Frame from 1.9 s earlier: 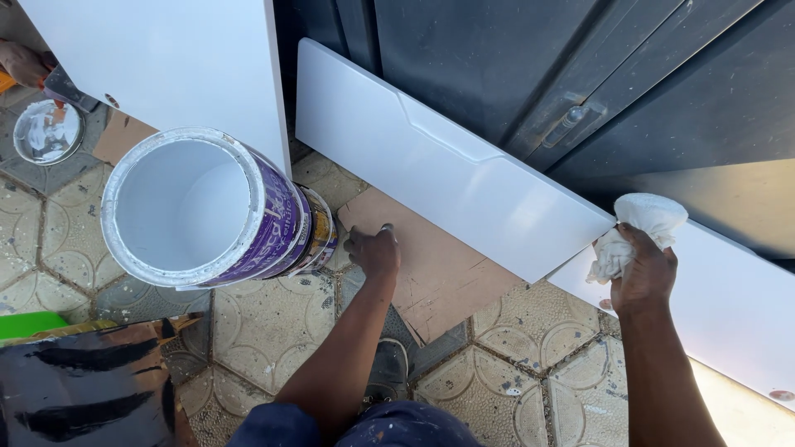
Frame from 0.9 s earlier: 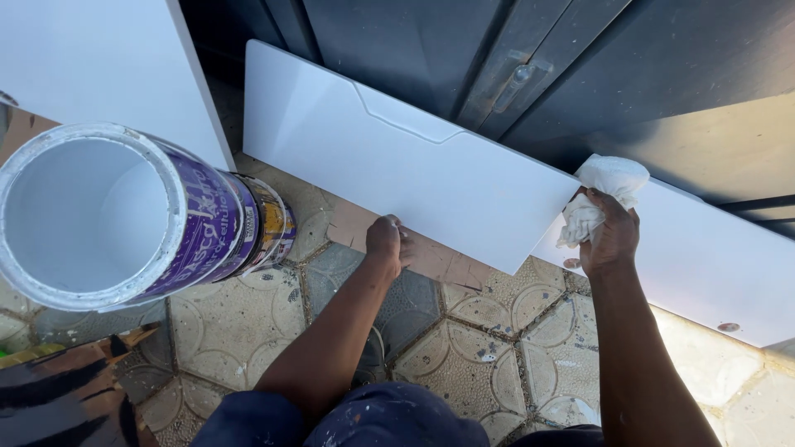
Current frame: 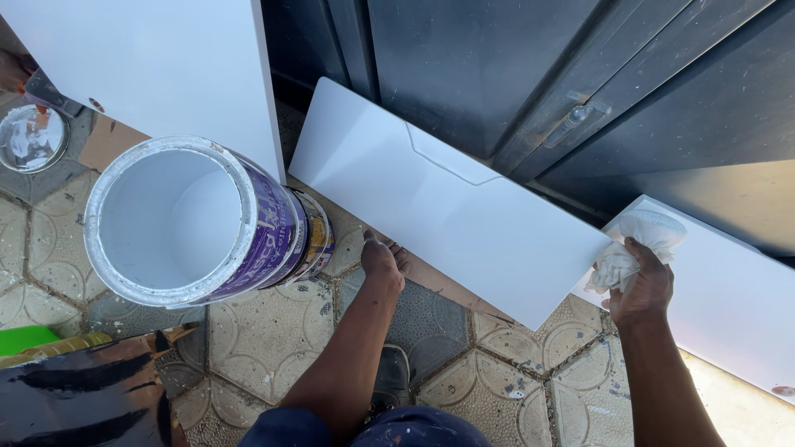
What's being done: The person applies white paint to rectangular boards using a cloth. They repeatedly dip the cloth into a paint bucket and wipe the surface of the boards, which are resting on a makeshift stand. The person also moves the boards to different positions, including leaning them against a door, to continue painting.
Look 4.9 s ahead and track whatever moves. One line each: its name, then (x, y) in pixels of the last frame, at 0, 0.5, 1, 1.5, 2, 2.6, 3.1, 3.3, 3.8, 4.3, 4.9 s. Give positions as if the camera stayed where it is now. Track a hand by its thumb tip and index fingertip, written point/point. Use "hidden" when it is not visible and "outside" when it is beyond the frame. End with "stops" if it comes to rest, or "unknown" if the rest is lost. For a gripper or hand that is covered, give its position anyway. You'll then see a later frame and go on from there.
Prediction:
white cloth paint pad: (638, 246) (648, 241) (660, 229) (665, 221) (657, 227) (662, 213) (661, 226) (624, 226) (468, 233) (415, 201) (429, 201)
long white board with handle recess: (442, 205) (451, 204) (447, 173) (444, 164) (436, 156) (441, 149) stops
left hand: (364, 234)/(387, 246) (359, 230)/(399, 233) (364, 197)/(408, 203) (366, 189)/(411, 195) (360, 193)/(408, 194) (366, 195)/(406, 194) (369, 197)/(407, 199) (387, 208)/(413, 210) (414, 245)/(416, 247) (389, 266)/(400, 273) (379, 266)/(392, 278)
right hand: (627, 243)/(628, 247) (625, 244)/(640, 241) (639, 227)/(659, 216) (639, 224)/(661, 214) (636, 227)/(652, 221) (641, 212)/(652, 200) (636, 229)/(647, 220) (604, 237)/(622, 224) (465, 232)/(474, 218) (412, 221)/(410, 218) (416, 216)/(419, 216)

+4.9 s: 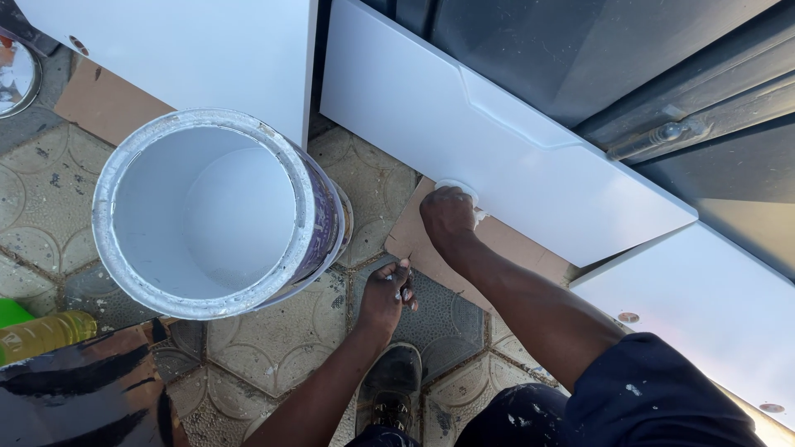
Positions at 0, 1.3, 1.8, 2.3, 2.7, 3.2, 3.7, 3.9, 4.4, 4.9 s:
white cloth paint pad: (458, 195) (754, 336) outside outside outside outside outside outside outside hidden
long white board with hinge holes and handle recess: (708, 310) (708, 310) (708, 310) (708, 310) (708, 310) (706, 307) (716, 341) (715, 359) (710, 402) outside
left hand: (405, 262)/(418, 275) (610, 342)/(590, 350) (781, 294)/(739, 284) (767, 287)/(744, 277) (773, 302)/(785, 295) (790, 317)/outside outside outside/(794, 374) outside unknown
right hand: (442, 209)/(445, 210) (765, 329)/(760, 329) outside outside outside outside outside outside outside unknown

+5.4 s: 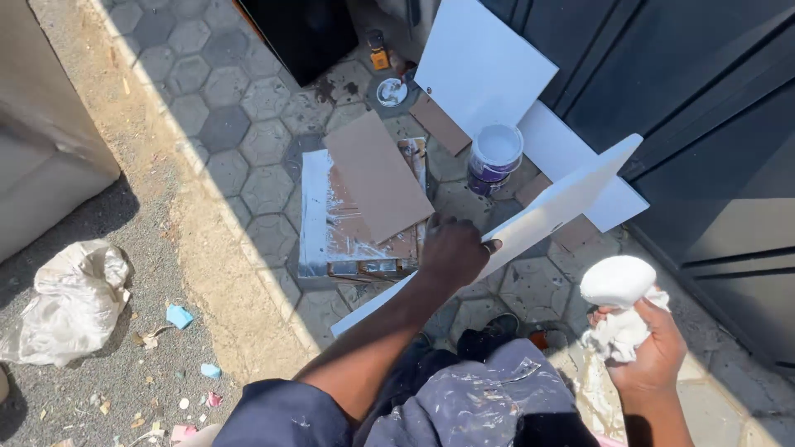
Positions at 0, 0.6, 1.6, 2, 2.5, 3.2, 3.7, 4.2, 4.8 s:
white cloth paint pad: (619, 300) (502, 224) (540, 162) (583, 174) (557, 140) (518, 148) (536, 95) (554, 63) (540, 45)
long white board with hinge holes and handle recess: (497, 245) (353, 201) (398, 174) (373, 183) (378, 190) stops
left hand: (499, 243)/(473, 248) (347, 174)/(343, 195) (430, 150)/(397, 128) (428, 183)/(394, 173) (566, 167)/(553, 172) (560, 152)/(541, 153) (540, 128)/(518, 131) (572, 70)/(560, 72) (547, 75)/(536, 88)
right hand: (643, 302)/(620, 285) (514, 213)/(509, 203) (547, 141)/(538, 142) (592, 152)/(576, 174) (574, 140)/(550, 132) (526, 132)/(505, 144) (553, 81)/(505, 92) (576, 50)/(537, 63) (561, 35)/(523, 37)

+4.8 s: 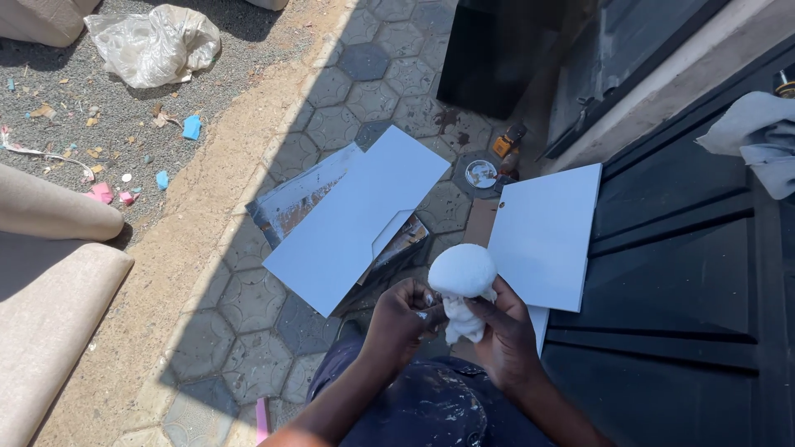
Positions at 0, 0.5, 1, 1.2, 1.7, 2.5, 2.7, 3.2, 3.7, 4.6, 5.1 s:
white cloth paint pad: (462, 286) (451, 245) (481, 224) (498, 226) (475, 281) (476, 298) (476, 297) (473, 301) (474, 302) (470, 306) (471, 290)
left hand: (448, 307)/(429, 305) (430, 293)/(419, 290) (478, 264)/(483, 259) (498, 269)/(502, 260) (465, 297)/(468, 297) (455, 293)/(452, 292) (456, 291)/(451, 289) (454, 279)/(453, 285) stops
right hand: (470, 299)/(470, 265) (459, 248)/(465, 233) (486, 229)/(490, 223) (506, 228)/(508, 220) (479, 275)/(476, 279) (474, 296)/(475, 293) (474, 295)/(474, 292) (479, 299)/(481, 300) (479, 300)/(480, 301) (477, 305)/(474, 305) (478, 288)/(474, 285)

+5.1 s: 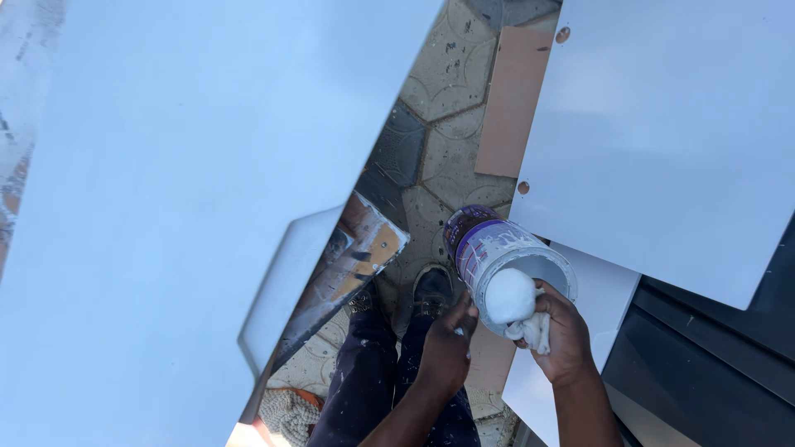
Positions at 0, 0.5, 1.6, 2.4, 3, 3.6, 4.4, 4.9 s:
white cloth paint pad: (515, 305) (521, 234) outside outside (360, 38) outside outside outside
long white board with hinge holes and handle recess: (186, 211) (236, 208) (271, 218) (280, 212) (271, 224) (256, 230) (247, 239) (258, 245)
left hand: (474, 309)/(469, 293) (203, 52)/(181, 181) outside/(162, 98) (238, 10)/(170, 102) (244, 41)/(184, 121) outside/(164, 108) (200, 0)/(186, 132) outside/(192, 130)
right hand: (532, 306)/(522, 290) (550, 232)/(524, 193) outside outside (322, 15)/(320, 32) outside outside outside

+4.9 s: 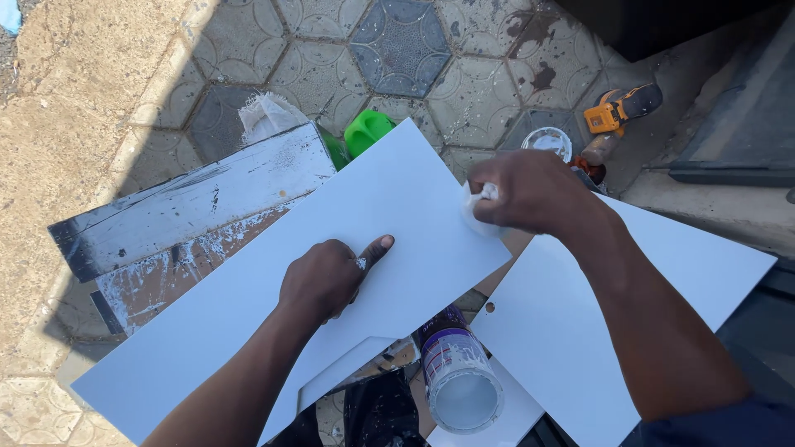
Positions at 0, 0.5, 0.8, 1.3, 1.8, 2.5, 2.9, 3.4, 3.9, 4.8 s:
white cloth paint pad: (481, 207) (522, 283) (432, 330) (494, 287) (400, 394) (326, 408) (383, 402) (560, 262) (510, 305) (517, 234)
long white board with hinge holes and handle recess: (304, 304) (322, 297) (337, 306) (347, 307) (341, 314) (323, 333) (355, 344) (366, 303) (383, 288) (379, 289)
left hand: (386, 235)/(351, 289) (394, 247)/(352, 299) (398, 254)/(351, 303) (404, 264)/(354, 309) (396, 267)/(349, 309) (363, 285)/(333, 310) (372, 295)/(354, 325) (399, 285)/(372, 298) (402, 291)/(373, 296) (407, 290)/(371, 295)
right hand: (478, 204)/(482, 200) (531, 289)/(535, 273) (454, 326)/(451, 321) (501, 291)/(502, 283) (418, 382)/(397, 373) (347, 406)/(341, 387) (404, 407)/(406, 393) (563, 260)/(573, 249) (516, 304)/(512, 288) (526, 233)/(528, 227)

